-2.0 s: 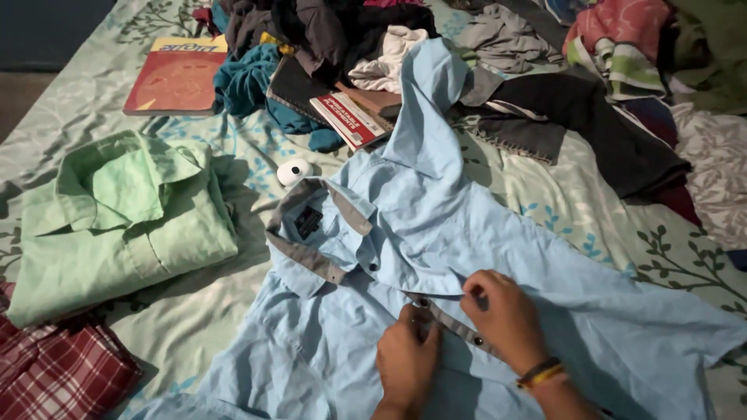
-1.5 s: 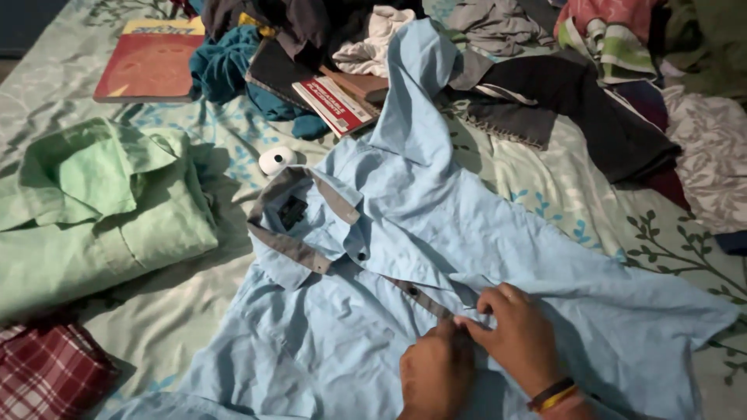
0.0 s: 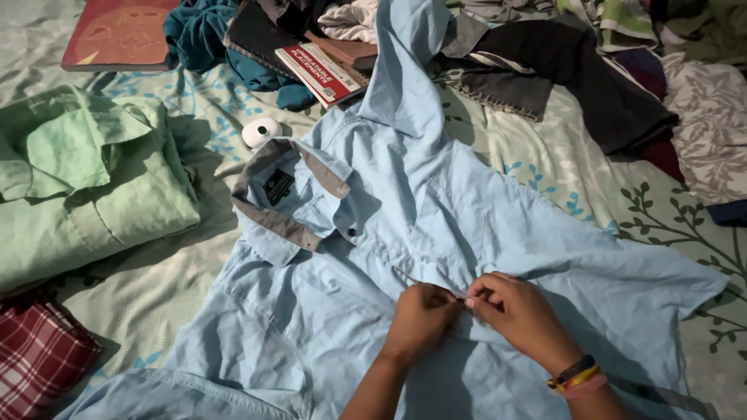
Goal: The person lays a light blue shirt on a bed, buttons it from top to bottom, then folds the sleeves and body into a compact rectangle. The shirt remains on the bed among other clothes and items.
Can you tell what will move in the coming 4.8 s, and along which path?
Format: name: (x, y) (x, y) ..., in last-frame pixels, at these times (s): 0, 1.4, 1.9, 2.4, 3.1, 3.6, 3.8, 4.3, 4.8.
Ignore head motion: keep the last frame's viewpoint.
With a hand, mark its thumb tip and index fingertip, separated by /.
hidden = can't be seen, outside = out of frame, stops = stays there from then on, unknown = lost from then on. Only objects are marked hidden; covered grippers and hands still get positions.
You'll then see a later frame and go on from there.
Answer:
left hand: (453, 303)/(452, 308) (455, 300)/(453, 304) (456, 297)/(453, 303) (453, 301)/(454, 307) (449, 307)/(458, 286) (447, 305)/(460, 287) (447, 303)/(458, 287) (458, 299)/(458, 289) (453, 297)/(450, 292)
right hand: (469, 303)/(473, 300) (470, 301)/(464, 300) (473, 302)/(463, 298) (465, 311)/(466, 295) (465, 302)/(468, 289) (475, 299)/(477, 288) (474, 299)/(477, 294) (467, 301)/(468, 289) (507, 336)/(512, 324)

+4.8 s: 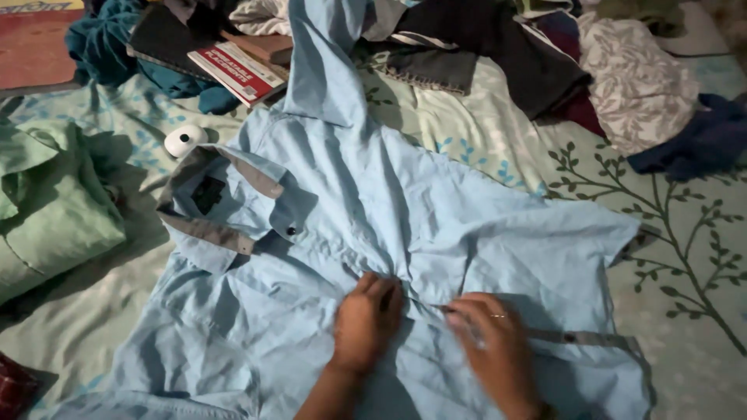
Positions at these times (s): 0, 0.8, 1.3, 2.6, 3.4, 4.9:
light blue button-up shirt: (379, 266) (386, 274) (402, 274) (402, 280) (407, 282) (410, 280)
right hand: (454, 322)/(459, 309) (624, 369)/(631, 367) (628, 342)/(631, 324) (632, 340)/(634, 331) (515, 327)/(512, 313) (539, 323)/(531, 316)

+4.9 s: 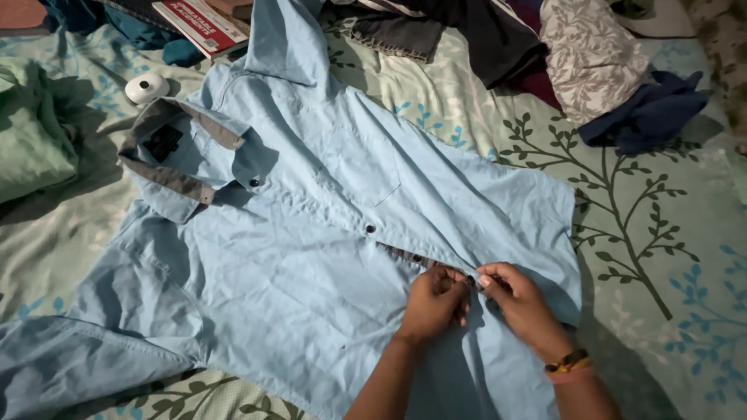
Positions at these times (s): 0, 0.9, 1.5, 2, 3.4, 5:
light blue button-up shirt: (364, 236) (366, 236) (367, 230) (374, 226) (373, 228) (317, 226)
left hand: (465, 282)/(466, 284) (466, 280)/(471, 289) (461, 289)/(470, 276) (458, 280)/(461, 275) (465, 280)/(467, 272) (199, 282)/(192, 257)
right hand: (482, 280)/(477, 275) (480, 287)/(480, 274) (478, 287)/(484, 272) (477, 281)/(482, 272) (487, 295)/(478, 277) (570, 337)/(559, 316)

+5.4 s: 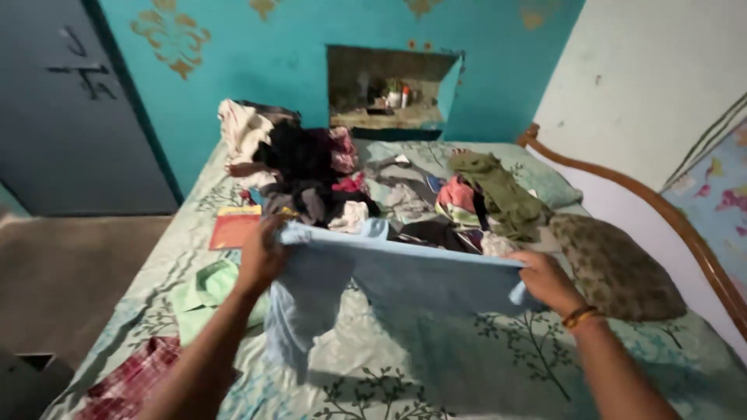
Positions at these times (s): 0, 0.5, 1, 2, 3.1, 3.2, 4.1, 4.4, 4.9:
light blue button-up shirt: (397, 280) (339, 366) (363, 403) (352, 305) (349, 311) (360, 306) (351, 308) (344, 312) (355, 304)
left hand: (275, 239)/(283, 217) (199, 290)/(192, 281) (253, 338)/(246, 327) (273, 256)/(267, 248) (451, 336)/(447, 333) (453, 333)/(447, 329) (405, 319)/(408, 297) (446, 329)/(445, 315) (409, 289)/(405, 292)
right hand: (525, 270)/(511, 261) (514, 255)/(499, 253) (485, 316)/(479, 315) (451, 275)/(459, 270) (466, 364)/(476, 364) (461, 349)/(468, 351) (465, 363)/(481, 383) (476, 407)/(484, 418) (475, 335)/(477, 330)

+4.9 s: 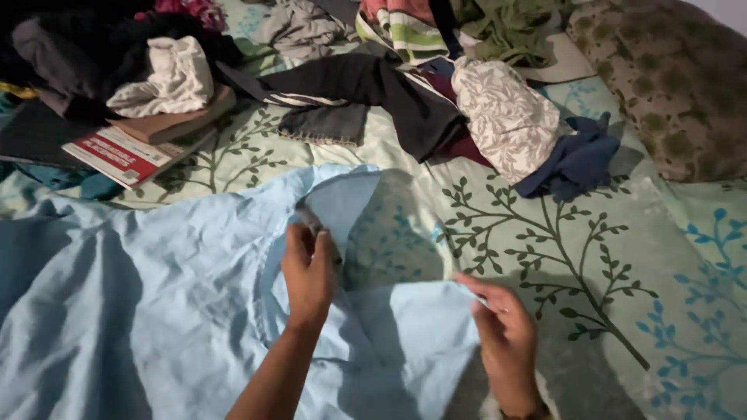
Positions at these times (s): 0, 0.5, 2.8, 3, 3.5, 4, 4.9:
light blue button-up shirt: (204, 303) (199, 306) (258, 275) (236, 297) (240, 364) (238, 348) (237, 357)
left hand: (325, 233)/(320, 239) (341, 241)/(337, 241) (384, 273)/(392, 237) (339, 324)/(330, 285) outside outside outside
right hand: (467, 299)/(467, 281) (437, 277)/(443, 299) (485, 300)/(482, 274) (379, 287)/(377, 254) (408, 336)/(427, 293) outside/(419, 384) (502, 396)/(478, 377)

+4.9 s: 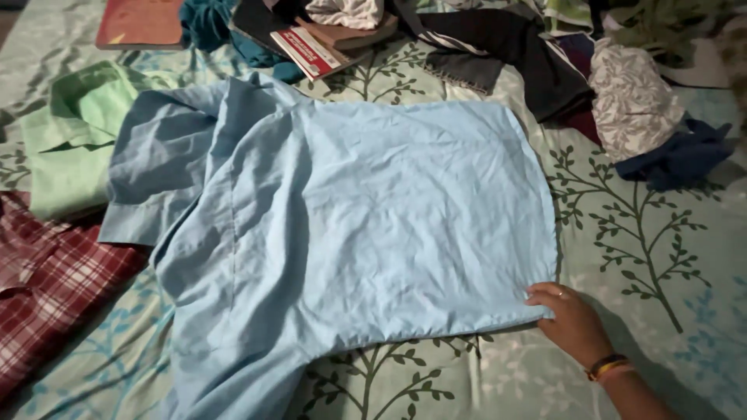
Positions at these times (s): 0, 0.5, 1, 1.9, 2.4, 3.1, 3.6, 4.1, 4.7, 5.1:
light blue button-up shirt: (356, 222) (353, 207) (353, 193) (364, 230) (371, 271) (370, 236) (376, 239) (374, 247) (366, 253) (366, 254)
left hand: (74, 270)/(59, 233) (166, 122)/(132, 74) unknown
right hand: (546, 319)/(531, 300) (548, 254)/(548, 252) (542, 245)/(545, 246) (579, 265)/(578, 268) (573, 302)/(583, 275) (572, 276)/(593, 256) (583, 316)/(591, 314) (595, 307)/(596, 315) (581, 313)/(586, 315) (418, 326)/(412, 306)

